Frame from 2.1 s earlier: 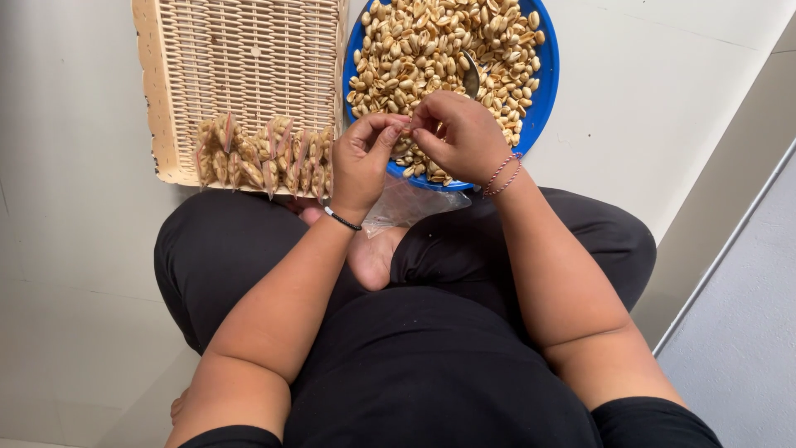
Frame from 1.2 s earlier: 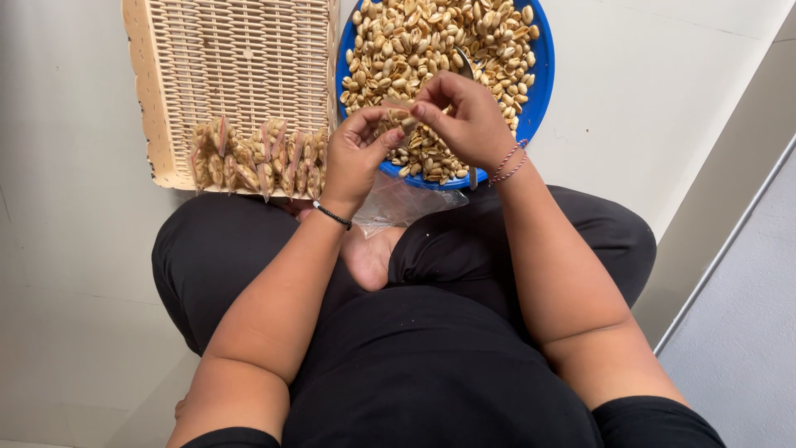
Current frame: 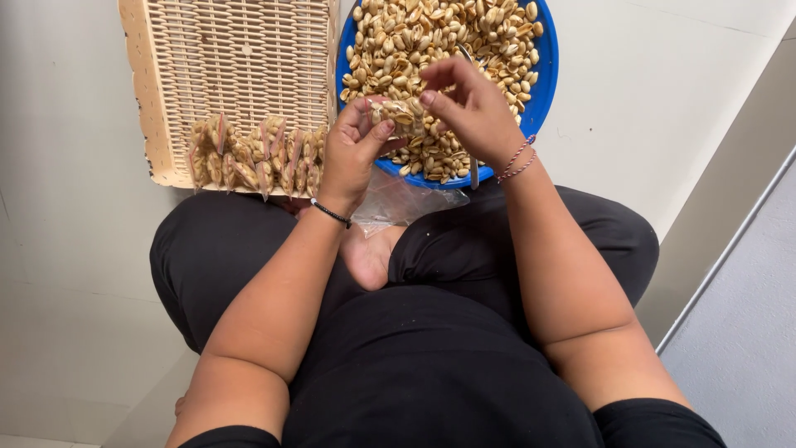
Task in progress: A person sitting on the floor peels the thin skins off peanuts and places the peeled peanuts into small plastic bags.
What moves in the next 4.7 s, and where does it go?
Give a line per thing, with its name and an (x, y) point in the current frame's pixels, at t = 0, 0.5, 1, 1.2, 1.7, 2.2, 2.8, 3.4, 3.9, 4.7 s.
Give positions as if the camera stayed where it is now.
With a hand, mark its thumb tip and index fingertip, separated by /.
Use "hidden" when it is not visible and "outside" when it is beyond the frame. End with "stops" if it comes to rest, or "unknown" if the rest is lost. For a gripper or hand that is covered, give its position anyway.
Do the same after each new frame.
small plastic bag filled with peanuts: (396, 113) (399, 118) (199, 91) (164, 137) hidden hidden hidden hidden hidden hidden
left hand: (390, 126)/(387, 101) (393, 126)/(391, 112) (195, 98)/(181, 86) (169, 143)/(153, 139) (347, 223)/(342, 225) (332, 184)/(316, 191) (105, 53)/(42, 23) (135, 8)/outside (159, 55)/(129, 9) (160, 46)/outside
right hand: (422, 100)/(423, 79) (408, 133)/(413, 117) (415, 115)/(416, 96) (412, 117)/(411, 101) (401, 227)/(410, 223) (402, 219)/(409, 216) (542, 66)/(539, 63) outside (497, 68)/(545, 20) (512, 25)/outside

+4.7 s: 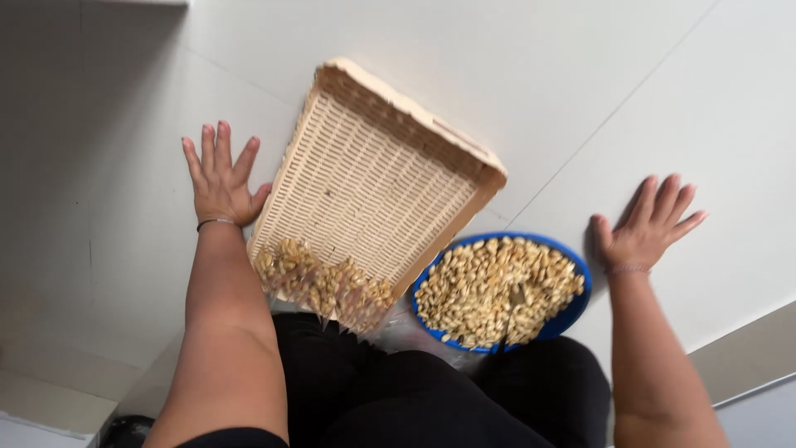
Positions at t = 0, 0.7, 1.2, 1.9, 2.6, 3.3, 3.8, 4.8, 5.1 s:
rectangular wicker basket: (369, 199) (369, 199) (382, 219) (371, 258) (350, 239) stops
blue plate of peanuts: (499, 291) (499, 291) (499, 291) (548, 271) (534, 272) stops
small empty clear plastic bag: hidden hidden hidden hidden hidden (472, 363) (493, 369) (486, 374) (479, 367)
left hand: (273, 179)/(256, 135) (308, 249)/(313, 240) (397, 315)/(397, 306) (406, 351)/(407, 347) (469, 396)/(483, 379) (469, 362)/(465, 357) (485, 363)/(480, 353) (476, 353)/(477, 355) (464, 343)/(466, 347)
right hand: (597, 212)/(652, 177) (666, 289)/(664, 264) (685, 292)/(713, 259) (645, 291)/(657, 246) (621, 308)/(642, 269) (610, 303)/(637, 274) (493, 401)/(505, 385) (514, 384)/(499, 384) (499, 378)/(502, 383)

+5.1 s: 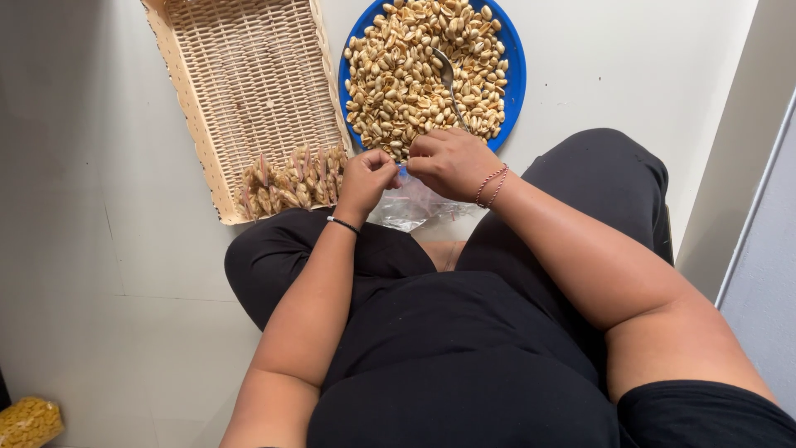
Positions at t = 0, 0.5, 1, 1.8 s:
metal spoon: (451, 96) (451, 96) (451, 96) (458, 77)
small empty clear plastic bag: (404, 175) (406, 176) (406, 174) (386, 149)
left hand: (393, 169)/(396, 173) (404, 167)/(398, 158) (416, 193)/(411, 156) (395, 164)/(384, 127)
right hand: (414, 166)/(418, 168) (411, 169)/(421, 171) (416, 160)/(420, 167) (491, 115)/(479, 115)

